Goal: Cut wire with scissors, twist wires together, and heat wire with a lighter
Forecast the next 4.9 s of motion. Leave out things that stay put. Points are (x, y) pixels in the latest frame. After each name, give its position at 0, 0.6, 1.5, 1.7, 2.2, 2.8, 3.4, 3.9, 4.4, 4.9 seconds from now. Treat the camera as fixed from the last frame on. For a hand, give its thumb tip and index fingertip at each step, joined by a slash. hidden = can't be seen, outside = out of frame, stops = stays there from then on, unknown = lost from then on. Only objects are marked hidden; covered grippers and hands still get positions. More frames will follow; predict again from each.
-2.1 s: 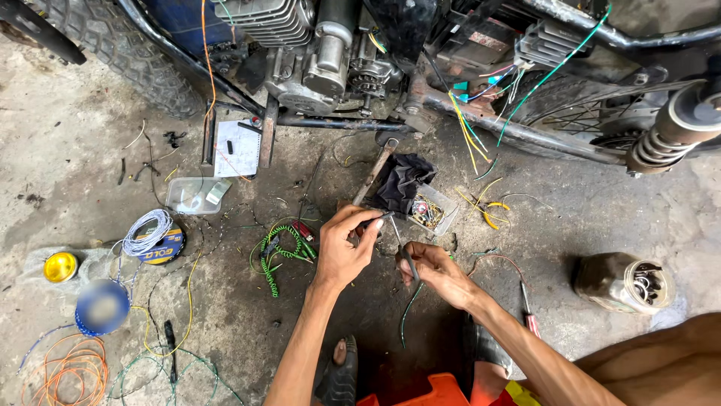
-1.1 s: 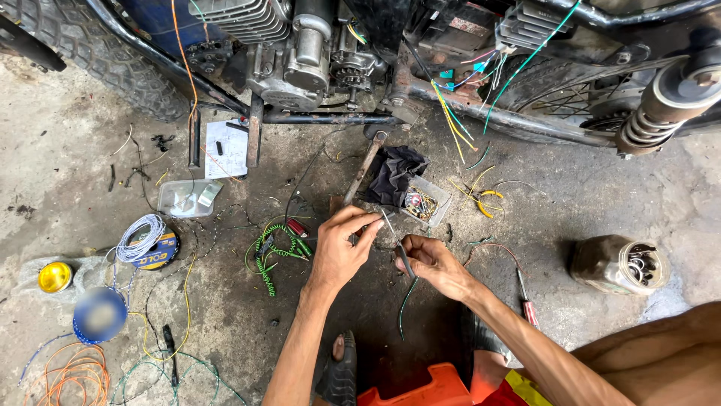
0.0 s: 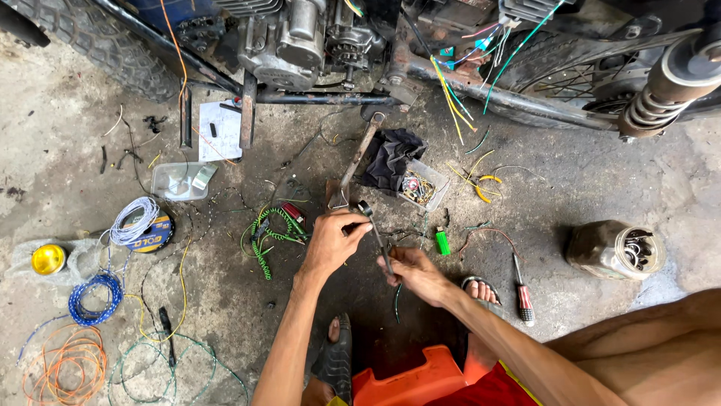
black-handled scissors: (383, 253) (343, 262) stops
long black sleeve tubing: (277, 184) (235, 199) (233, 209) stops
left hand: (367, 223)/(372, 220) (328, 245)/(327, 241) (325, 248)/(325, 242) (323, 248)/(325, 241) (328, 246)/(325, 236) (329, 247)/(323, 230) stops
right hand: (381, 260)/(384, 268) (338, 264)/(345, 269) stops

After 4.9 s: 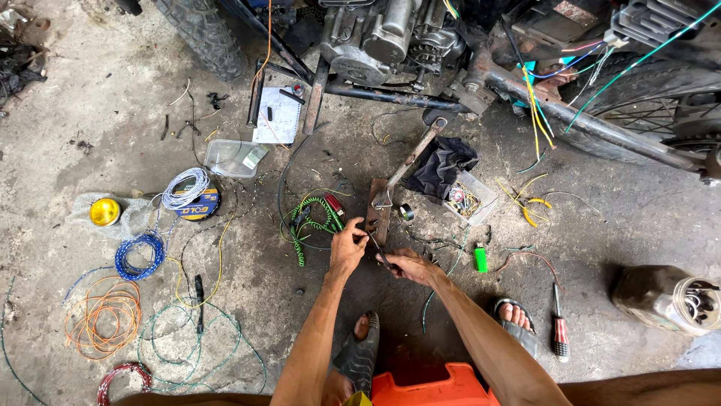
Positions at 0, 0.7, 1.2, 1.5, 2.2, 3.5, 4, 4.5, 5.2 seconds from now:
black-handled scissors: (382, 254) (381, 254) (381, 257) (393, 261) (401, 271) (401, 271) (401, 271) (392, 270) (383, 255)
long black sleeve tubing: (281, 186) (280, 186) (274, 195) (281, 226) (277, 237) stops
left hand: (367, 239)/(364, 220) (366, 238)/(364, 219) (349, 237)/(347, 222) (342, 250)/(341, 244) (369, 239)/(365, 227) (372, 234)/(368, 216) (343, 227)/(345, 228) (269, 262)/(259, 264) (336, 217)/(335, 218)
right hand: (377, 258)/(385, 264) (377, 262)/(387, 266) (381, 267)/(389, 273) (391, 275)/(398, 277) (410, 261)/(416, 259) (382, 228)/(383, 225) (427, 251)/(432, 258) (392, 288)/(404, 262) (439, 244)/(438, 246)

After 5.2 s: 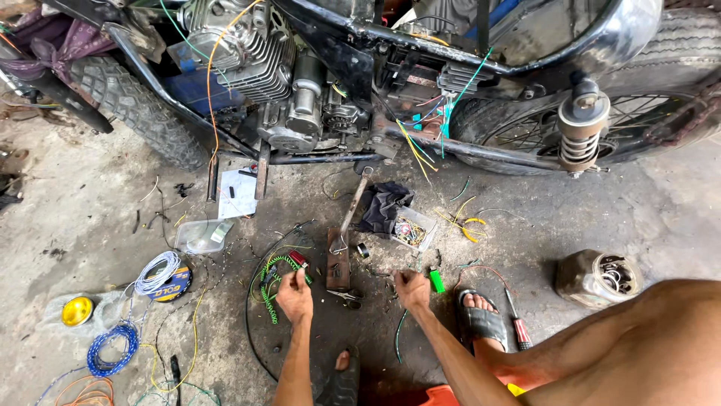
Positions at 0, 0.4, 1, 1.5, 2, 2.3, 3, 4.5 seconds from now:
left hand: (297, 271)/(296, 272) (321, 266)/(323, 273) (315, 265)/(316, 264) (323, 269)/(322, 269) (331, 221)/(334, 225) (299, 234)/(300, 236) (296, 252)/(303, 249) (432, 171)/(431, 165)
right hand: (393, 277)/(394, 279) (397, 277)/(399, 290) (398, 289)/(401, 289) (398, 286)/(399, 285) (435, 209)/(431, 224) (396, 240)/(396, 237) (344, 271)/(352, 265) (463, 184)/(463, 176)

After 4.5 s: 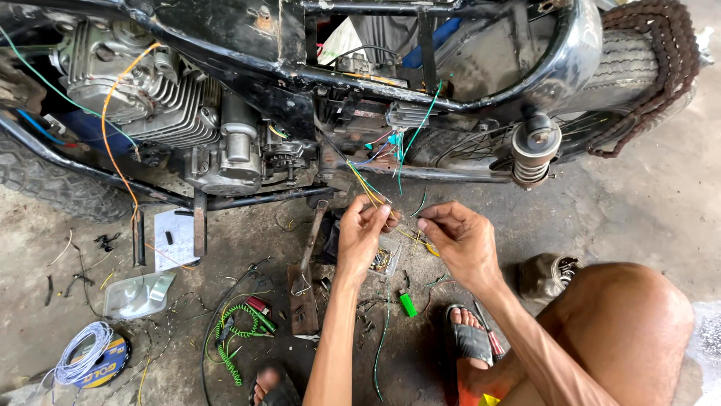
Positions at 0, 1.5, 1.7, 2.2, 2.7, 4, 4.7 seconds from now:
short black sleeve piece: (420, 217) (400, 214) (400, 215) (401, 218) (402, 219) (392, 212) (388, 207)
right hand: (424, 226)/(423, 216) (405, 218)/(406, 215) (404, 220)/(406, 214) (407, 221)/(406, 214) (406, 221)/(401, 215) (394, 217)/(395, 199) (392, 211)/(395, 207)

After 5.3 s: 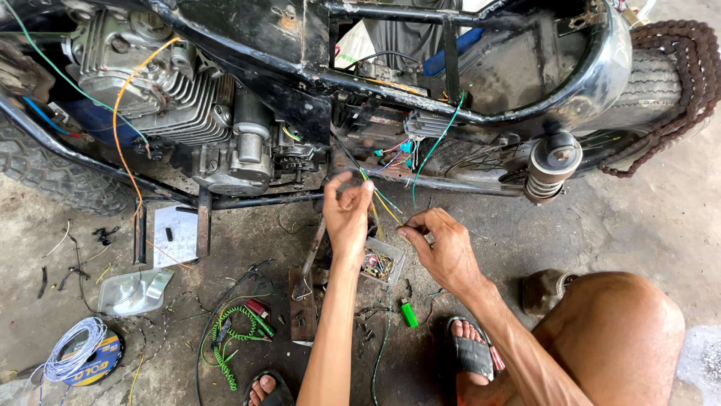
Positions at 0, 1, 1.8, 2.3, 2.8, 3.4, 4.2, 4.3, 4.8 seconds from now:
short black sleeve piece: hidden hidden hidden (411, 256) (402, 254) (383, 248) (378, 236) (378, 234) hidden
left hand: (373, 185)/(358, 176) (277, 209)/(278, 208) (284, 228)/(284, 224) (389, 222)/(391, 213) (367, 227)/(365, 209) (375, 225)/(373, 217) (378, 223)/(375, 217) (381, 224)/(377, 217) (361, 185)/(353, 175)
right hand: (401, 229)/(409, 230) (378, 296)/(384, 294) (304, 323)/(306, 317) (407, 264)/(406, 261) (401, 260)/(402, 254) (384, 256)/(387, 250) (379, 241)/(384, 237) (378, 240)/(382, 235) (373, 244)/(385, 235)

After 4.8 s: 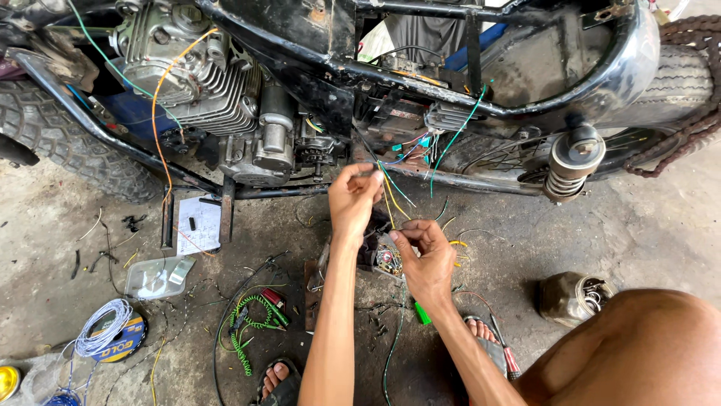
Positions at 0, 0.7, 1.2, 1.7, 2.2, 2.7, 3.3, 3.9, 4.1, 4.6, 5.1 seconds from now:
bundle of yellow and green wires: (391, 196) (389, 196) (393, 194) (398, 191) (398, 191) (391, 181) (387, 181) (388, 182) (388, 182) (391, 182) (400, 192)
short black sleeve piece: hidden hidden hidden hidden hidden hidden (435, 210) (428, 208) (426, 208) (420, 199) hidden
left hand: (383, 177)/(375, 167) (381, 170)/(362, 160) (380, 175)/(371, 171) (258, 217)/(263, 217) (325, 210)/(324, 209) (411, 186)/(405, 183) (409, 194)/(405, 187) (410, 195)/(406, 189) (411, 194)/(406, 189) (414, 196)/(409, 191) (396, 169)/(382, 162)
right hand: (393, 234)/(405, 226) (387, 236)/(395, 237) (380, 253)/(395, 243) (324, 322)/(320, 316) (327, 307)/(327, 297) (467, 240)/(469, 236) (440, 214)/(442, 199) (430, 217)/(437, 199) (428, 216)/(434, 196) (420, 204)/(423, 187) (413, 211)/(419, 192)

